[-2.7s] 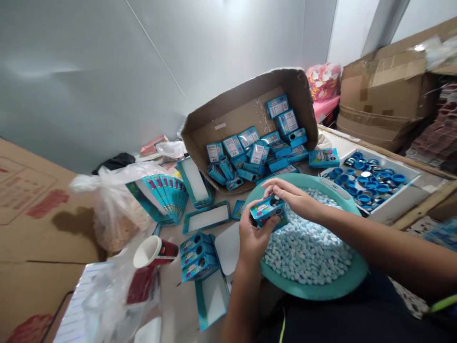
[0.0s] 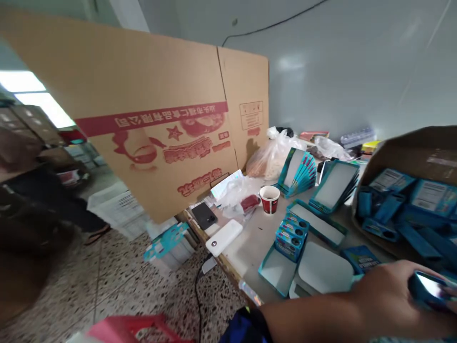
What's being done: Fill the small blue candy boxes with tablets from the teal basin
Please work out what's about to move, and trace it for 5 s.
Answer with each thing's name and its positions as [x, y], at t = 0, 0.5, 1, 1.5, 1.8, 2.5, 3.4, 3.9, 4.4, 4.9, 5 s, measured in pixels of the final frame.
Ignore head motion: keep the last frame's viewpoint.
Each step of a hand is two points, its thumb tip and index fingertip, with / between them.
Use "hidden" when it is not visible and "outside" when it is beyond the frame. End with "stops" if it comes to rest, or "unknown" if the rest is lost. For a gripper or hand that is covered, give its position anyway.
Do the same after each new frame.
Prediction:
small blue candy box: hidden hidden [431, 284] [429, 272] [433, 275] [432, 267] [337, 245] [336, 253] stops

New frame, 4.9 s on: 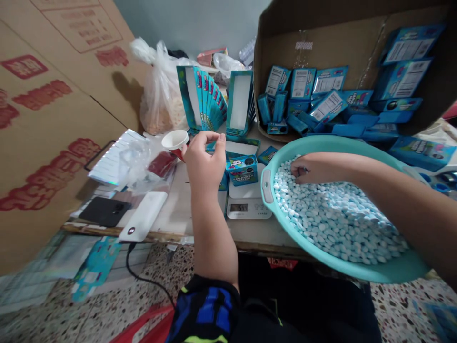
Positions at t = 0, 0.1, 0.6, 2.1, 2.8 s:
small blue candy box: [243, 171] [243, 171] [243, 171] [206, 179] [206, 189]
left hand: [223, 136]/[222, 142] [223, 137]/[222, 142] [223, 137]/[223, 143] [222, 180]/[218, 175] [221, 188]/[179, 169]
right hand: [298, 181]/[298, 181] [298, 181]/[298, 181] [298, 182]/[298, 181] [296, 180]/[299, 179] [295, 163]/[303, 170]

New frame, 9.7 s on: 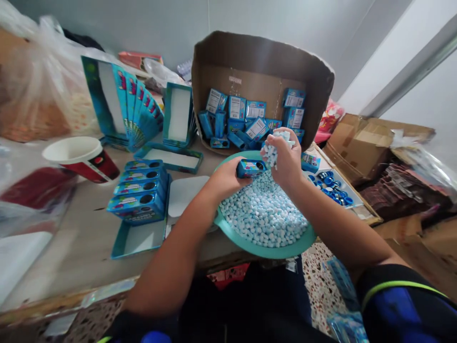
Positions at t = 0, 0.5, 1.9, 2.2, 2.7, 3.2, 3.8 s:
handful of white and blue tablets: [271, 153] [264, 159] [262, 160] [261, 162] [260, 160] [254, 159] hidden
left hand: [251, 181]/[252, 165] [255, 182]/[256, 167] [257, 178]/[257, 161] [255, 177]/[255, 159] [251, 173]/[256, 163] [245, 170]/[249, 162] [246, 171]/[247, 160]
right hand: [268, 137]/[275, 134] [262, 139]/[272, 142] [267, 138]/[270, 149] [265, 141]/[267, 151] [266, 143]/[266, 152] [258, 150]/[256, 152] [253, 157]/[254, 163]

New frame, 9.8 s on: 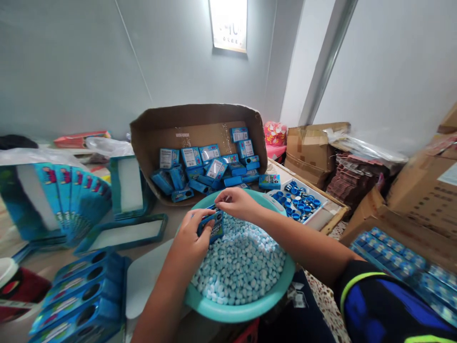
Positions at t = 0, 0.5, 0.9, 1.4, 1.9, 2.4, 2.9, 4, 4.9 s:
small blue candy box: [211, 225] [211, 223] [211, 222] [212, 222] [116, 255] [154, 257] [149, 278] [149, 278] [207, 226]
left hand: [213, 220]/[215, 214] [211, 219]/[208, 208] [212, 221]/[207, 208] [212, 222]/[207, 209] [114, 248]/[87, 235] [145, 240]/[142, 247] [46, 275]/[15, 269] [146, 264]/[139, 252] [219, 228]/[208, 217]
right hand: [218, 206]/[215, 207] [212, 207]/[216, 210] [214, 204]/[217, 210] [215, 201]/[219, 209] [204, 250]/[209, 236] [210, 245]/[219, 239] [219, 239]/[221, 241] [207, 277]/[207, 246] [212, 180]/[217, 189]

